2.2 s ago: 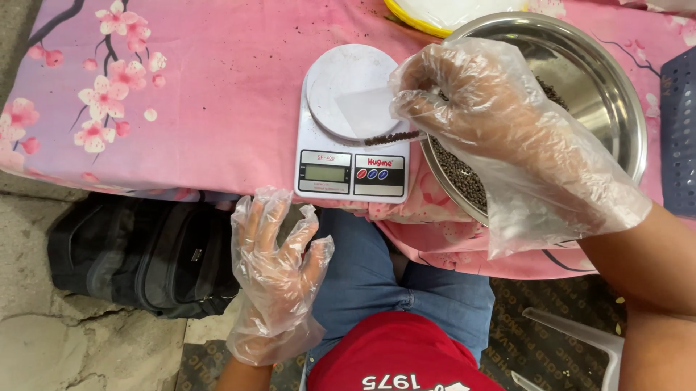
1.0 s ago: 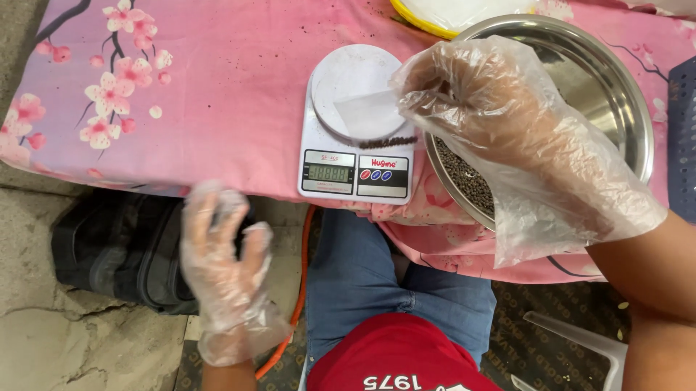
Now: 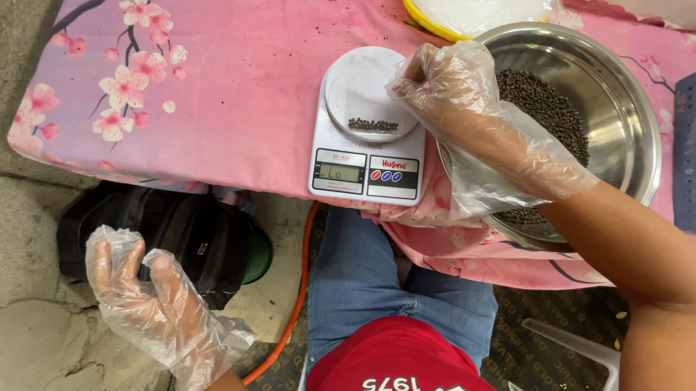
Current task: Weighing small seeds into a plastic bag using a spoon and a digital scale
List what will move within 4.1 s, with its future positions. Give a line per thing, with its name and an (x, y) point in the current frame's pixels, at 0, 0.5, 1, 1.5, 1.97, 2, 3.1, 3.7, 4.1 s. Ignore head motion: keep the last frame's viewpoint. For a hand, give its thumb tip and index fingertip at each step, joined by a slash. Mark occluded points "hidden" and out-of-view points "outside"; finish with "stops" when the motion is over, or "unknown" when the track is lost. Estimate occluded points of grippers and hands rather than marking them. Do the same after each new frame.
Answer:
small clear plastic bag with seeds: (374, 108) (411, 156) (574, 223) (625, 212) (626, 204) (625, 204) hidden hidden hidden
left hand: (157, 255)/(106, 244) (317, 230)/(316, 197) (545, 221)/(522, 234) (617, 211)/(606, 218) (607, 203)/(603, 201) (604, 203)/(599, 201) (518, 201)/(509, 190) (519, 204)/(516, 195) (515, 200)/(520, 193)
right hand: (406, 84)/(408, 89) (450, 142)/(458, 137) (613, 221)/(613, 216) (638, 218)/(631, 213) (669, 224)/(637, 220) (660, 227)/(642, 216) unknown

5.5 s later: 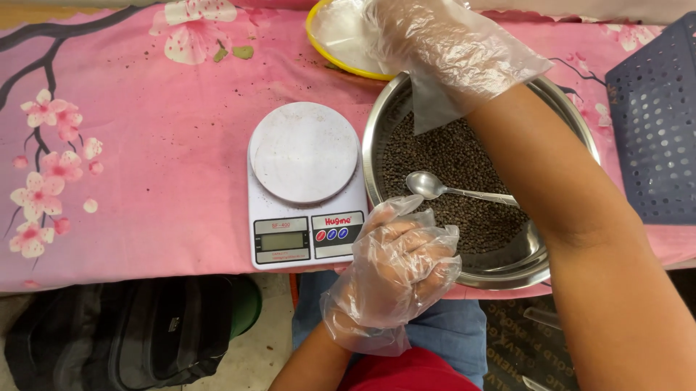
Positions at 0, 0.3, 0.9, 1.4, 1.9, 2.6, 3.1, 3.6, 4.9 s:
small clear plastic bag: hidden hidden (488, 99) (508, 219) (534, 239) (522, 227) (522, 226) (541, 231) (493, 158)
metal spoon: (460, 192) (460, 192) (460, 192) hidden hidden hidden hidden hidden (492, 139)
left hand: (445, 261)/(453, 242) (446, 260)/(452, 245) (448, 241)/(453, 237) (516, 209)/(527, 148) (525, 243)/(530, 185) (500, 202)/(495, 199) (529, 218)/(519, 203) (511, 232)/(511, 236) (471, 172)/(472, 169)

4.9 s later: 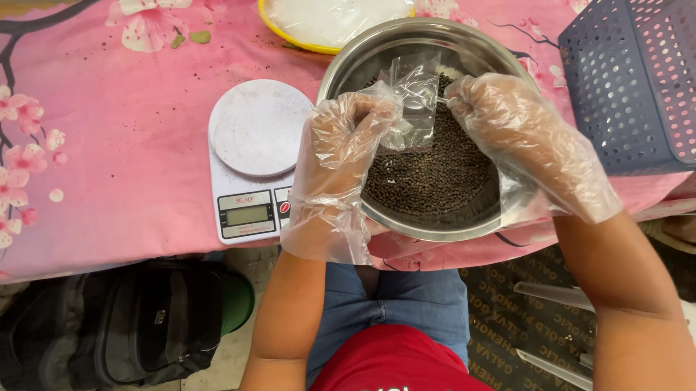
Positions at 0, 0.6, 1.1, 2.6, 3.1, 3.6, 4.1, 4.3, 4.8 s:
small clear plastic bag: (413, 100) (419, 114) (416, 113) (411, 98) (416, 102) (415, 96) (412, 96) (408, 89) (409, 65)
metal spoon: (439, 100) (446, 98) (436, 115) (435, 116) (428, 153) (423, 152) (446, 94) (446, 89) (433, 105)
left hand: (393, 114)/(399, 114) (403, 118)/(404, 127) (399, 116)/(402, 125) (401, 113)/(391, 111) (397, 112)/(397, 118) (389, 105)/(396, 122) (386, 108)/(394, 118) (381, 100)/(391, 116) (387, 72)/(395, 81)
right hand: (457, 100)/(475, 125) (471, 106)/(447, 96) (454, 116)/(436, 115) (453, 120)/(438, 126) (451, 142)/(436, 144) (446, 149)/(430, 142) (462, 103)/(450, 111) (467, 103)/(449, 93) (450, 114)/(432, 111)

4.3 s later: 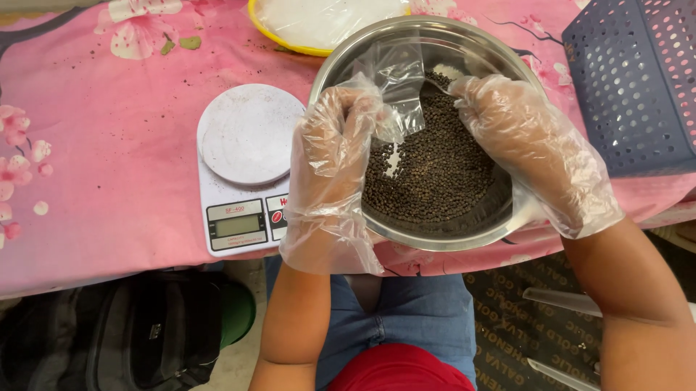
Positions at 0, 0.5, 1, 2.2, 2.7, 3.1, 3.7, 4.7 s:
small clear plastic bag: (397, 87) (397, 62) (398, 60) (400, 73) stops
metal spoon: (440, 88) (427, 105) (422, 102) (461, 104) (478, 107) (456, 124) (451, 144) (447, 121)
left hand: (369, 100)/(379, 117) (374, 69)/(384, 80) (373, 73)/(380, 80) (379, 81)/(384, 89) stops
right hand: (463, 102)/(444, 93) (445, 114)/(426, 111) (420, 119)/(422, 119) (474, 91)/(497, 126) (497, 108)/(504, 109) (486, 117)/(508, 136) (477, 140)/(497, 161) (472, 121)/(455, 110)

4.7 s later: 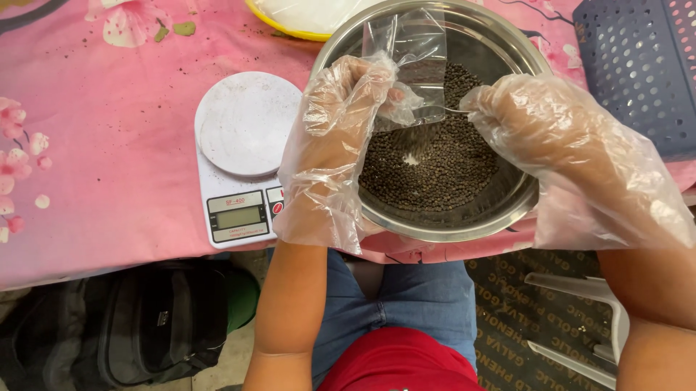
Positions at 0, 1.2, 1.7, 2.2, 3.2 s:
small clear plastic bag: (409, 67) (409, 65) (424, 96) (423, 128) (423, 125)
metal spoon: (455, 111) (464, 68) (454, 111) (453, 116) (442, 121)
left hand: (384, 70)/(391, 82) (381, 75)/(389, 84) (390, 106)/(402, 114) (387, 138)/(398, 141) (388, 138)/(399, 146)
right hand: (480, 111)/(463, 100) (502, 66)/(504, 64) (477, 96)/(497, 121) (471, 113)/(480, 124) (442, 122)/(469, 125)

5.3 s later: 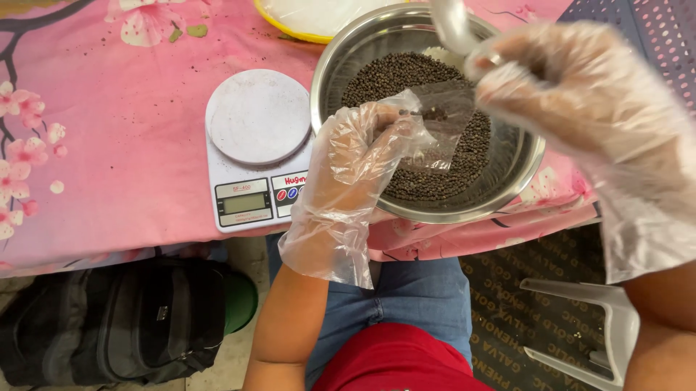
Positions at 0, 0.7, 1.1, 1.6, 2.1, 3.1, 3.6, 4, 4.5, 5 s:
small clear plastic bag: (435, 125) (424, 113) (413, 102) (413, 92) (412, 88) (410, 82) (404, 60) (409, 54) (407, 59) (421, 71)
metal spoon: (465, 46) (450, 65) (481, 55) (443, 74) (448, 71) (482, 55) (431, 145) (456, 94) (424, 117) (462, 109)
left hand: (414, 121)/(422, 133) (422, 131)/(424, 131) (415, 131)/(419, 128) (419, 137)/(420, 138) (397, 121)/(413, 123) (402, 112)/(396, 133) (382, 87)/(392, 72) (392, 84)/(405, 85) (391, 88)/(401, 79) (407, 107)/(412, 96)
right hand: (479, 93)/(471, 73) (445, 101)/(446, 112) (445, 115)/(455, 92) (416, 136)/(424, 121) (434, 130)/(448, 126) (484, 86)/(463, 96) (447, 144)/(444, 149) (457, 107)/(464, 124) (437, 106)/(455, 119) (476, 105)/(492, 113)

